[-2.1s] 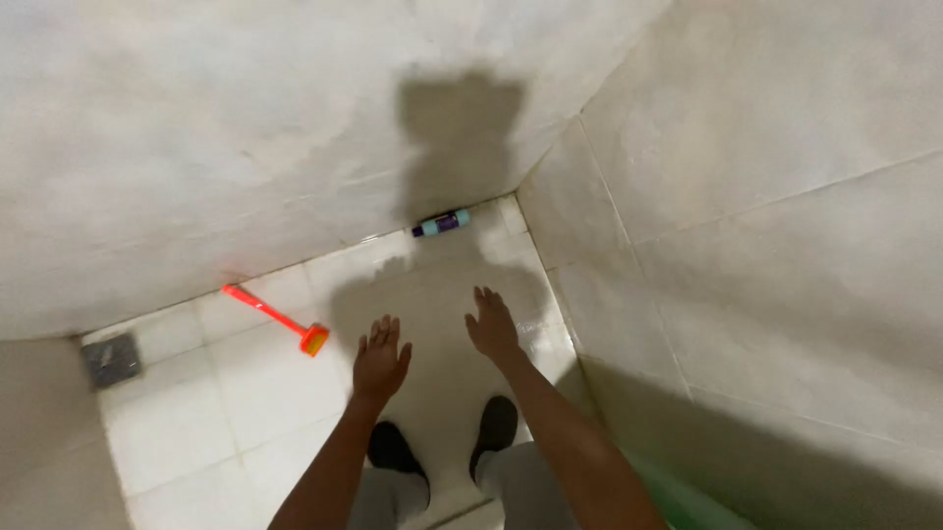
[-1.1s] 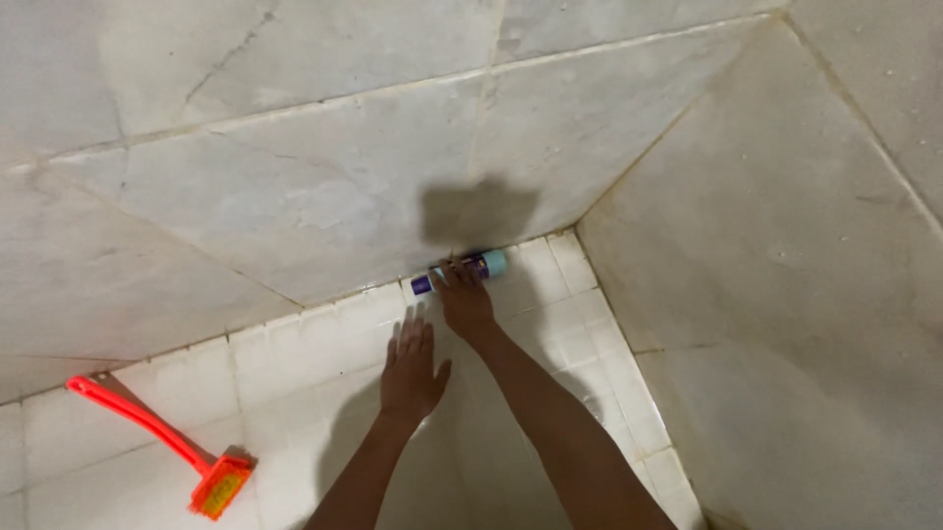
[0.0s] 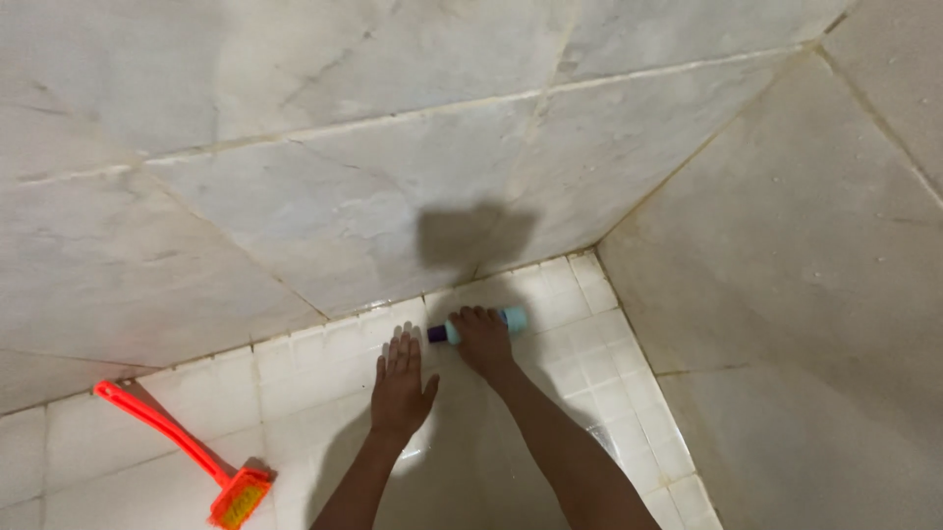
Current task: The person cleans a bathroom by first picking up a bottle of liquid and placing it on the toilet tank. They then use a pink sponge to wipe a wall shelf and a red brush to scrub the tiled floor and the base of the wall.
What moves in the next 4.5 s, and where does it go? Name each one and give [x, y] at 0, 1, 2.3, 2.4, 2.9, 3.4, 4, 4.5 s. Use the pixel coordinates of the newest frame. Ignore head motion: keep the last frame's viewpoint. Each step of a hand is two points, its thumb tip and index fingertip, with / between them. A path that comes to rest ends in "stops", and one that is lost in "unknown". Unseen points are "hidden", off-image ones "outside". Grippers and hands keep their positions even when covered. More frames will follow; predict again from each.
light blue bottle with purple cap: [479, 325] [385, 476] [438, 498] [446, 512] outside [464, 528] [454, 500] [440, 504]
left hand: [436, 376]/[413, 335] [433, 370]/[413, 319] [448, 364]/[430, 321] [451, 363]/[432, 321] [445, 361]/[432, 319] [458, 360]/[441, 319] [461, 362]/[441, 335] [458, 348]/[431, 348]
right hand: [464, 334]/[452, 317] [422, 356]/[430, 315] [433, 363]/[452, 311] [436, 364]/[454, 311] [441, 359]/[453, 319] [443, 355]/[450, 326] [449, 371]/[457, 326] [436, 385]/[443, 352]

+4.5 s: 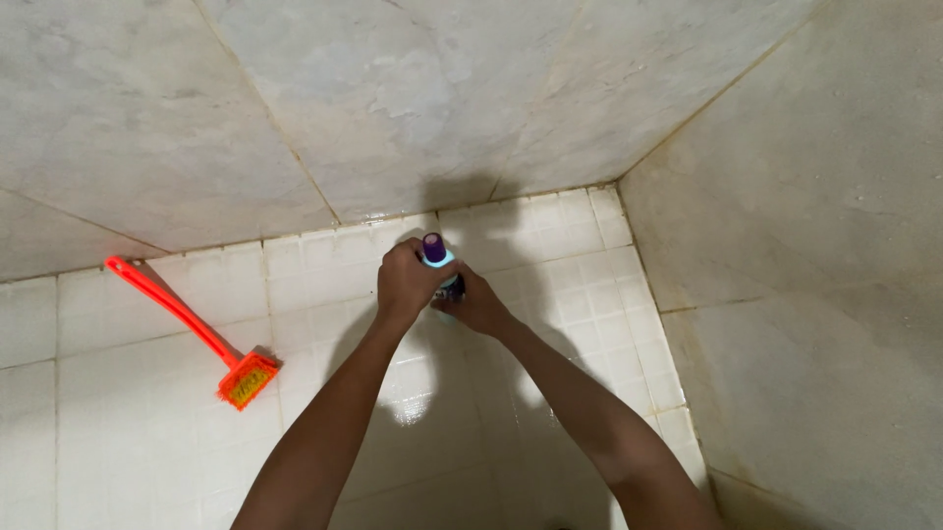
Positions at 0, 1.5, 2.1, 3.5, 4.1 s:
light blue bottle with purple cap: [441, 268] [434, 287] [428, 255] [454, 217] [275, 350]
left hand: [459, 265]/[432, 263] [442, 257]/[438, 246] [438, 269]/[421, 217] [520, 219]/[425, 98] [321, 409]/[103, 245]
right hand: [433, 303]/[443, 273] [426, 304]/[421, 278] [418, 281]/[431, 236] [422, 285]/[418, 201] [282, 429]/[245, 314]

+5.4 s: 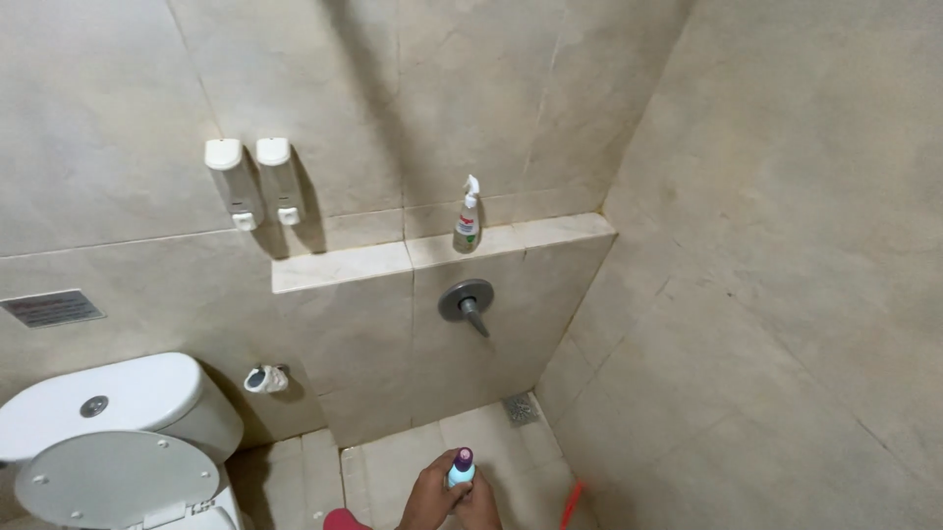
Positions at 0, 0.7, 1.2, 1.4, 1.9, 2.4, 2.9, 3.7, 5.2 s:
light blue bottle with purple cap: [461, 473] [281, 487] [331, 484] [324, 473] [305, 462] [339, 444] [287, 441] [249, 451] [253, 417]
left hand: [467, 487]/[460, 450] [363, 480]/[352, 449] [372, 489]/[351, 468] [365, 485]/[345, 468] [336, 487]/[310, 475] [339, 482]/[310, 474] [313, 478]/[291, 466] [301, 476]/[279, 463] [289, 456]/[267, 444]
right hand: [446, 492]/[453, 465] [356, 487]/[358, 458] [362, 496]/[355, 473] [356, 496]/[347, 475] [333, 495]/[320, 478] [331, 497]/[316, 477] [307, 495]/[295, 474] [297, 491]/[292, 469] [289, 462]/[275, 447]

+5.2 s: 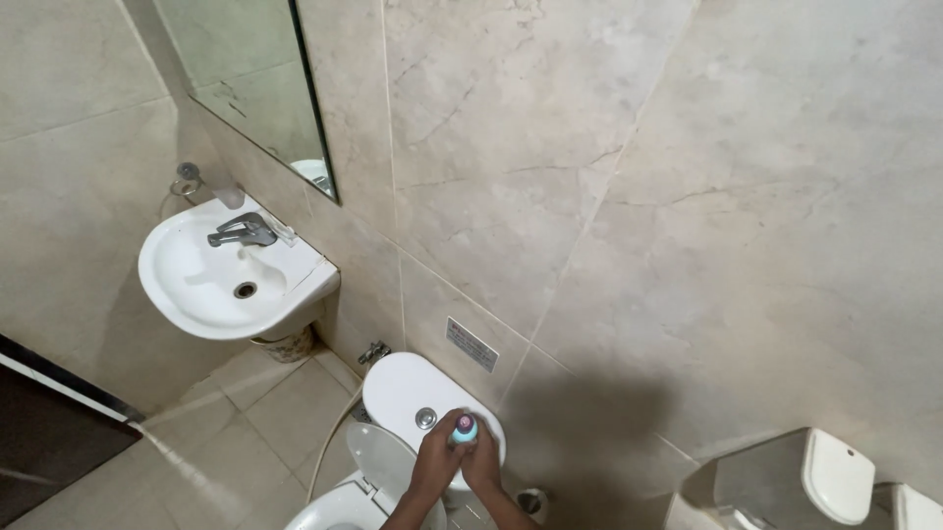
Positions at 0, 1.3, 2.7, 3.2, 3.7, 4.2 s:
light blue bottle with purple cap: [464, 433] [453, 423] [427, 323] stops
left hand: [469, 444]/[464, 410] [464, 447]/[454, 409] [455, 458]/[444, 425] [461, 469]/[455, 437] [461, 477]/[456, 452] [477, 526]/[469, 500]
right hand: [467, 439]/[468, 413] [454, 445]/[464, 415] [459, 459]/[485, 434] [462, 466]/[479, 442] [469, 477]/[492, 447] [479, 525]/[508, 494]

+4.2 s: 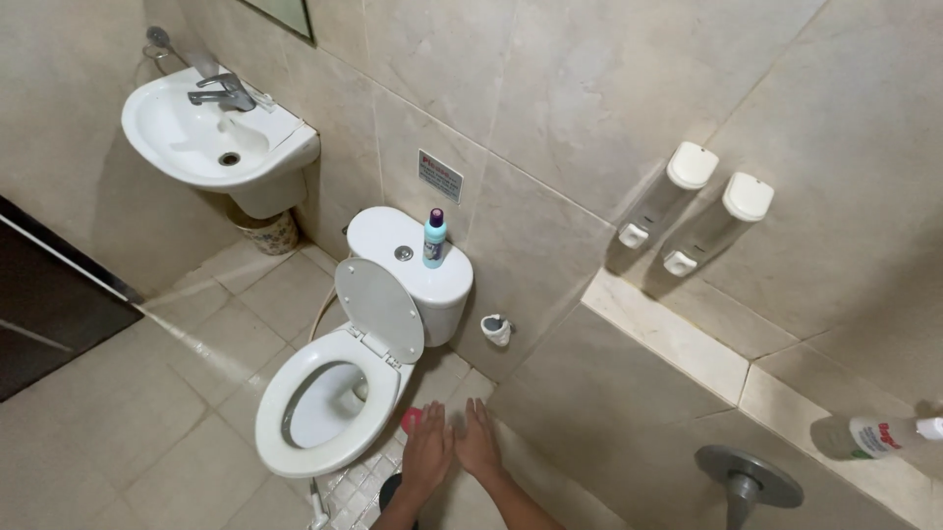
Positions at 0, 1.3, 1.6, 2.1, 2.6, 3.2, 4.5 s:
pink sponge: [413, 423] [413, 423] [413, 423] [413, 423] [413, 423] [413, 423] [448, 372]
left hand: [449, 425]/[438, 405] [450, 466]/[441, 437] [453, 480]/[444, 447] [464, 457]/[453, 436] [449, 429]/[440, 412] [454, 405]/[447, 384] [453, 399]/[450, 380]
right hand: [449, 424]/[472, 396] [458, 454]/[483, 417] [463, 460]/[485, 425] [471, 444]/[489, 414] [458, 427]/[469, 400] [467, 402]/[478, 374] [456, 397]/[450, 369]

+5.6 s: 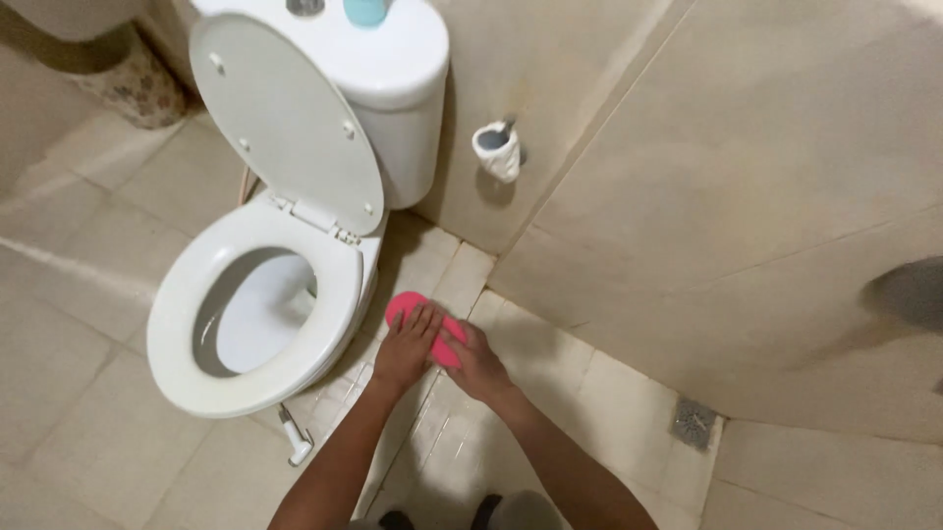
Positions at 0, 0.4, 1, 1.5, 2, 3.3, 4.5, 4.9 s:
pink sponge: [427, 328] [466, 415] outside outside outside outside outside outside
left hand: [429, 359]/[438, 312] [427, 394]/[459, 342] outside/[478, 464] outside outside/[571, 518] [680, 319]/[729, 268] [668, 332]/[689, 268] [638, 328]/[649, 264]
right hand: [446, 364]/[443, 328] [467, 410]/[464, 361] outside/[485, 506] outside outside [721, 360]/[767, 296] [697, 350]/[740, 296] [695, 347]/[737, 305]

